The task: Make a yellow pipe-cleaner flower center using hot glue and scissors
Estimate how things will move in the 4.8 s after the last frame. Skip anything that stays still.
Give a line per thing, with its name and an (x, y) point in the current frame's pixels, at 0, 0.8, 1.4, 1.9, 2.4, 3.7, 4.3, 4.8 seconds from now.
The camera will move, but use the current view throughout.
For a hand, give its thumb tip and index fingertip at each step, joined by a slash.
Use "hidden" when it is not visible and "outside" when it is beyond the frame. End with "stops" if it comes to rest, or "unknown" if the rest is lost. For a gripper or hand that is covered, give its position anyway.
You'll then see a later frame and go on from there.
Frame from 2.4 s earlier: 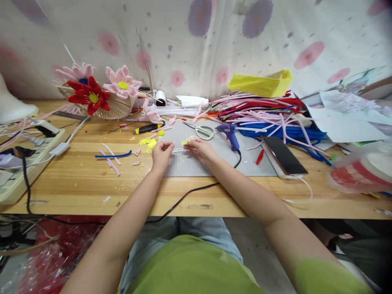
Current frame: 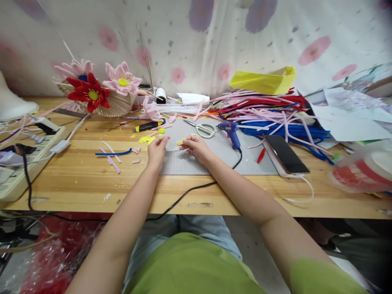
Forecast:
left hand: (168, 134)/(168, 137) (176, 140)/(175, 145) (177, 141)/(177, 145) (181, 144)/(179, 144) (180, 143)/(178, 144) (179, 139)/(177, 142) (180, 141)/(179, 145) (181, 140)/(176, 144)

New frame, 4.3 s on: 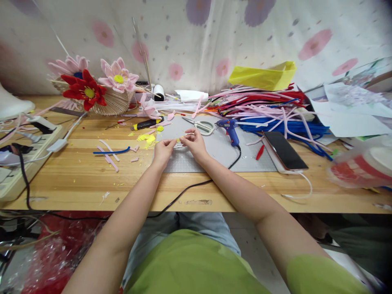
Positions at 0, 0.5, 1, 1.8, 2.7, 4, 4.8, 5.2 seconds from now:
right hand: (179, 138)/(187, 133) (178, 138)/(186, 133) (175, 143)/(182, 135) (180, 139)/(187, 133) (177, 141)/(185, 135) (177, 146)/(183, 138) (183, 143)/(188, 137) (230, 140)/(239, 142)

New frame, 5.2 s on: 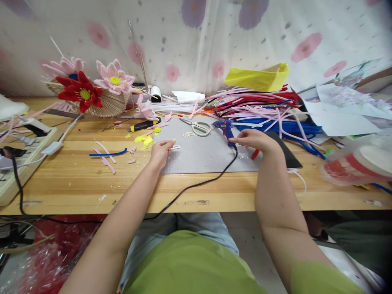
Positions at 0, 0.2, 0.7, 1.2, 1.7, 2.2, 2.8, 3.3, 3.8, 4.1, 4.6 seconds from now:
blue hot glue gun: (226, 128) (226, 127) (201, 135) (197, 139) (197, 140) (197, 138) (209, 125) (221, 121) (227, 121) (225, 123) (225, 125)
left hand: (178, 140)/(173, 142) (178, 141)/(174, 143) (174, 141)/(171, 142) (174, 141)/(171, 143) (175, 140)/(171, 143) (175, 141)/(172, 144) (171, 133)/(167, 135) (172, 132)/(166, 134) (173, 133)/(168, 135) (172, 134)/(168, 135) (170, 136)/(165, 139)
right hand: (227, 141)/(236, 143) (217, 133)/(223, 132) (195, 141)/(198, 144) (190, 147)/(190, 143) (190, 146)/(190, 143) (190, 146)/(190, 142) (200, 128)/(204, 136) (211, 121)/(212, 130) (218, 122)/(221, 126) (218, 128)/(223, 128) (201, 140)/(207, 137)

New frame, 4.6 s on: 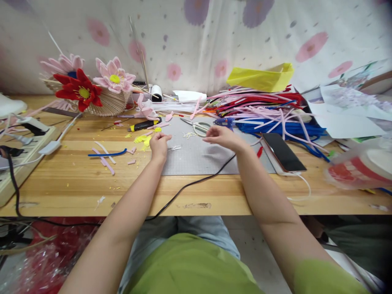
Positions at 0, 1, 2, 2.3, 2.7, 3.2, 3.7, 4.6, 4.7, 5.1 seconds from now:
left hand: (170, 136)/(165, 139) (184, 133)/(180, 138) (183, 138)/(181, 134) (185, 139)/(178, 132) (171, 137)/(164, 121) (173, 134)/(176, 120) (170, 123)/(167, 119) (154, 132)/(154, 134) (153, 132)/(153, 135) (163, 138)/(162, 138)
right hand: (202, 141)/(208, 138) (183, 145)/(189, 137) (182, 146)/(189, 137) (182, 145)/(188, 137) (183, 147)/(188, 138) (196, 137)/(199, 134) (202, 136)/(202, 133) (184, 145)/(183, 140) (182, 144)/(181, 140) (180, 147)/(179, 140)

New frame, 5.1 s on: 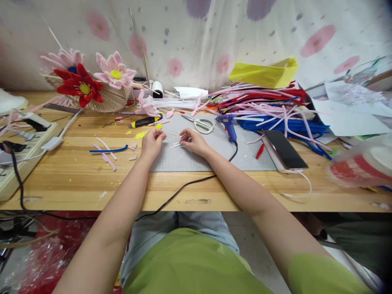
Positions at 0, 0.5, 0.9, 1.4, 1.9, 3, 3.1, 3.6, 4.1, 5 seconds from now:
blue hot glue gun: (228, 123) (228, 123) (228, 123) (228, 123) (228, 123) (228, 123) (228, 123) (228, 123) (228, 123) (196, 133)
yellow pipe-cleaner flower center: hidden hidden hidden hidden hidden hidden (194, 126) (180, 141) (177, 141) (170, 139)
left hand: (164, 135)/(163, 134) (163, 134)/(161, 134) (165, 136)/(165, 134) (179, 146)/(173, 128) (172, 146)/(171, 134) (174, 143)/(175, 136) (174, 142)/(174, 133) (178, 144)/(178, 143) (174, 142)/(174, 142) (170, 140)/(170, 142)
right hand: (181, 143)/(180, 137) (181, 145)/(177, 137) (180, 142)/(182, 133) (181, 141)/(183, 133) (192, 128)/(197, 121) (186, 137)/(188, 132) (189, 132)/(191, 131) (179, 140)/(182, 143) (223, 141)/(229, 144) (189, 140)/(194, 142)

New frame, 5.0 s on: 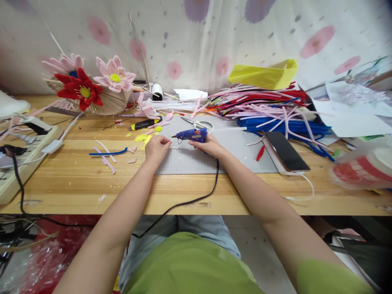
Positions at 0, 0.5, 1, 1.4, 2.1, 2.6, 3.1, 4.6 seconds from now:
blue hot glue gun: (195, 136) (194, 137) (194, 137) (195, 137) (230, 119) (227, 125) stops
yellow pipe-cleaner flower center: (170, 141) (170, 141) (171, 141) (171, 141) hidden hidden hidden (180, 142)
left hand: (170, 142)/(169, 144) (170, 143)/(169, 144) (169, 143)/(169, 145) (169, 143)/(169, 144) (160, 133)/(158, 133) (135, 127)/(134, 128) (137, 129)/(136, 131) (177, 142)/(177, 142)
right hand: (188, 142)/(193, 144) (187, 145)/(189, 144) (187, 145)/(189, 144) (189, 144)/(189, 142) (221, 124)/(223, 129) (223, 139)/(233, 139) (169, 137)/(169, 139) (181, 143)/(183, 137)

